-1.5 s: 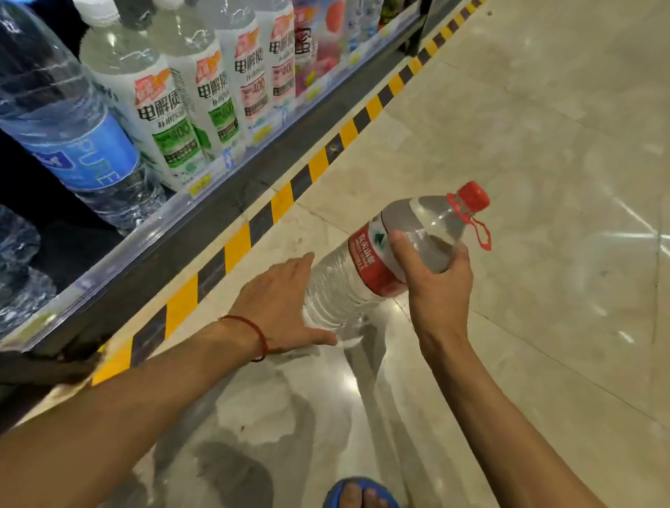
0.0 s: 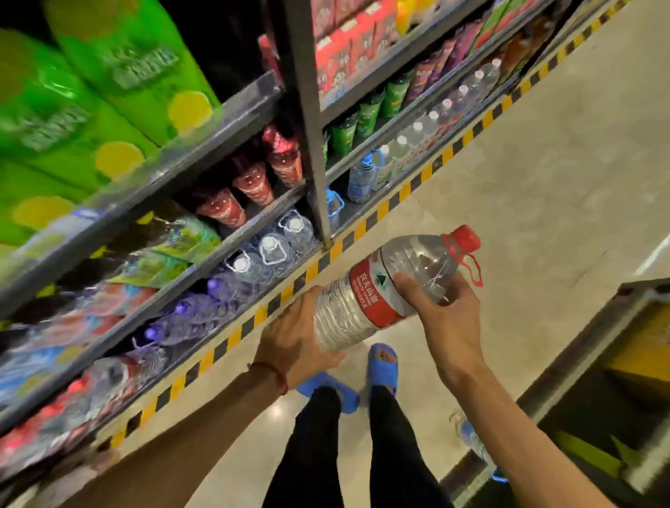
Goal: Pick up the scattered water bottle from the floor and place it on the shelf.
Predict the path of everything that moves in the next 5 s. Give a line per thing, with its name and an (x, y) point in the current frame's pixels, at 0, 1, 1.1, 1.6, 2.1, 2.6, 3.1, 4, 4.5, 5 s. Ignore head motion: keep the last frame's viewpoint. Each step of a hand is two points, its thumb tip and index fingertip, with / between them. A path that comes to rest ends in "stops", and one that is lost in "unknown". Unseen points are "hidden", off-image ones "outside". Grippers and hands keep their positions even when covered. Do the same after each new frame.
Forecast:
red-capped water bottle with red label: (385, 288) outside outside outside (121, 462) (189, 389) (181, 391) (146, 378) (141, 362) (148, 354)
left hand: (346, 348)/(329, 285) outside outside outside (157, 480)/(132, 448) (209, 400)/(187, 384) (207, 393)/(186, 380) (187, 374)/(148, 374) (185, 355)/(141, 363) (188, 349)/(145, 358)
right hand: (402, 275)/(416, 255) outside outside outside (110, 474)/(135, 432) (186, 399)/(186, 382) (176, 408)/(171, 390) (152, 403)/(132, 390) (151, 385)/(127, 373) (156, 373)/(134, 363)

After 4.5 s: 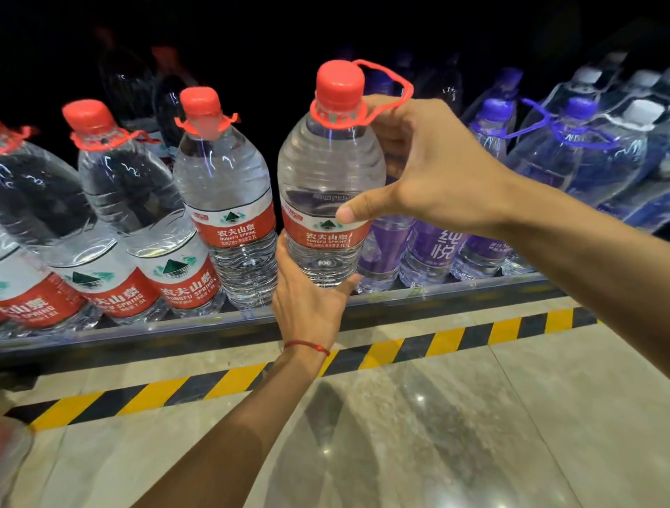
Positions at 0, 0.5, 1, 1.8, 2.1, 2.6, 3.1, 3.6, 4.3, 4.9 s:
red-capped water bottle with red label: (330, 186) (326, 206) (325, 202) (322, 197) (312, 191) (312, 191) (312, 191) (312, 191) hidden hidden
left hand: (364, 273)/(283, 234) (358, 279)/(282, 244) (348, 271)/(281, 248) (332, 282)/(289, 252) (328, 293)/(315, 257) (397, 274)/(379, 244) unknown
right hand: (347, 212)/(333, 139) (340, 228)/(326, 169) (316, 209)/(314, 147) (342, 206)/(343, 163) (366, 280)/(377, 263) (455, 273)/(471, 274) unknown

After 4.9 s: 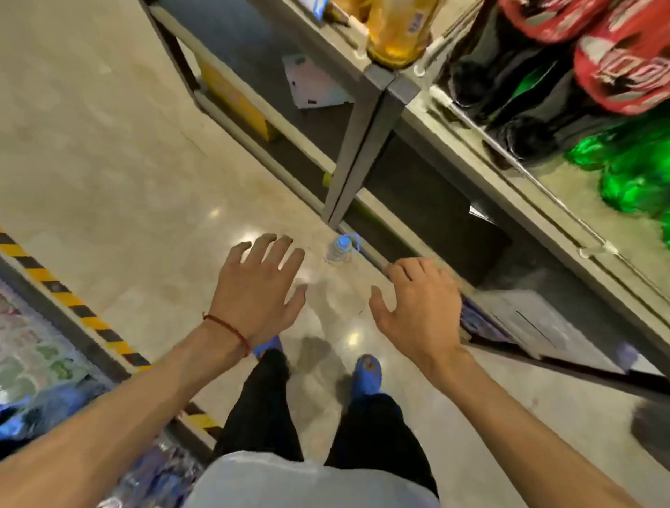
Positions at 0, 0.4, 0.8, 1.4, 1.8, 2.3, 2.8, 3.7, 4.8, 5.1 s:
blue-capped water bottle with blue label: (338, 250) (338, 250) (338, 250) (337, 249) (348, 248) (363, 253) (329, 247) (235, 281) (84, 460) outside
left hand: (298, 289)/(288, 258) (293, 276)/(289, 256) (304, 283)/(299, 270) (312, 268)/(310, 256) (331, 262)/(332, 240) (349, 267)/(350, 246) (318, 261)/(314, 244) (250, 309)/(221, 296) (165, 460)/(96, 485) (65, 421)/(5, 471)
right hand: (377, 288)/(390, 276) (357, 269)/(363, 264) (334, 276)/(347, 266) (333, 251)/(348, 243) (348, 249)/(357, 241) (361, 256)/(368, 249) (329, 249)/(335, 242) (234, 287)/(233, 272) outside/(49, 461) outside

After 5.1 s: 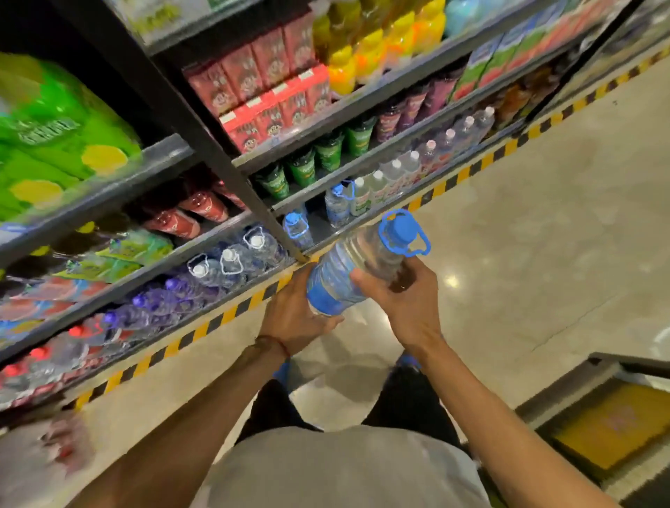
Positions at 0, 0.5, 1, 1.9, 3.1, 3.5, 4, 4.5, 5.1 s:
blue-capped water bottle with blue label: (354, 267) (383, 227) (369, 188) (344, 220) (327, 219) (328, 221) (325, 222) (324, 223) (320, 219)
left hand: (345, 313)/(320, 264) (382, 285)/(341, 244) (369, 248)/(327, 212) (347, 242)/(324, 225) (338, 230)/(314, 219) (338, 232)/(319, 223) (336, 232)/(317, 227) (332, 233)/(312, 230) (328, 232)/(311, 232)
right hand: (353, 276)/(367, 256) (384, 235)/(392, 218) (372, 189)/(375, 177) (348, 222)/(348, 217) (330, 229)/(327, 214) (330, 231)/(327, 216) (328, 232)/(324, 210) (327, 232)/(323, 210) (318, 226)/(317, 209)

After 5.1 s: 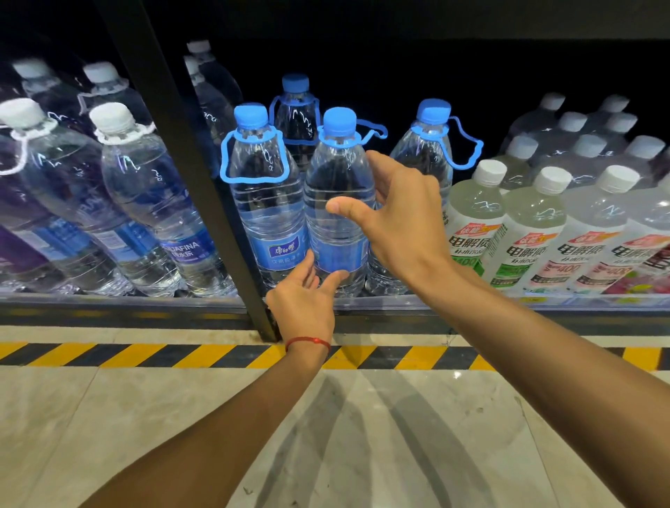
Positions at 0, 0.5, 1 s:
left hand: (345, 271)/(308, 252) (342, 270)/(310, 247) (314, 301)/(301, 268)
right hand: (320, 194)/(345, 169) (353, 213)/(365, 169) (364, 289)/(383, 276)

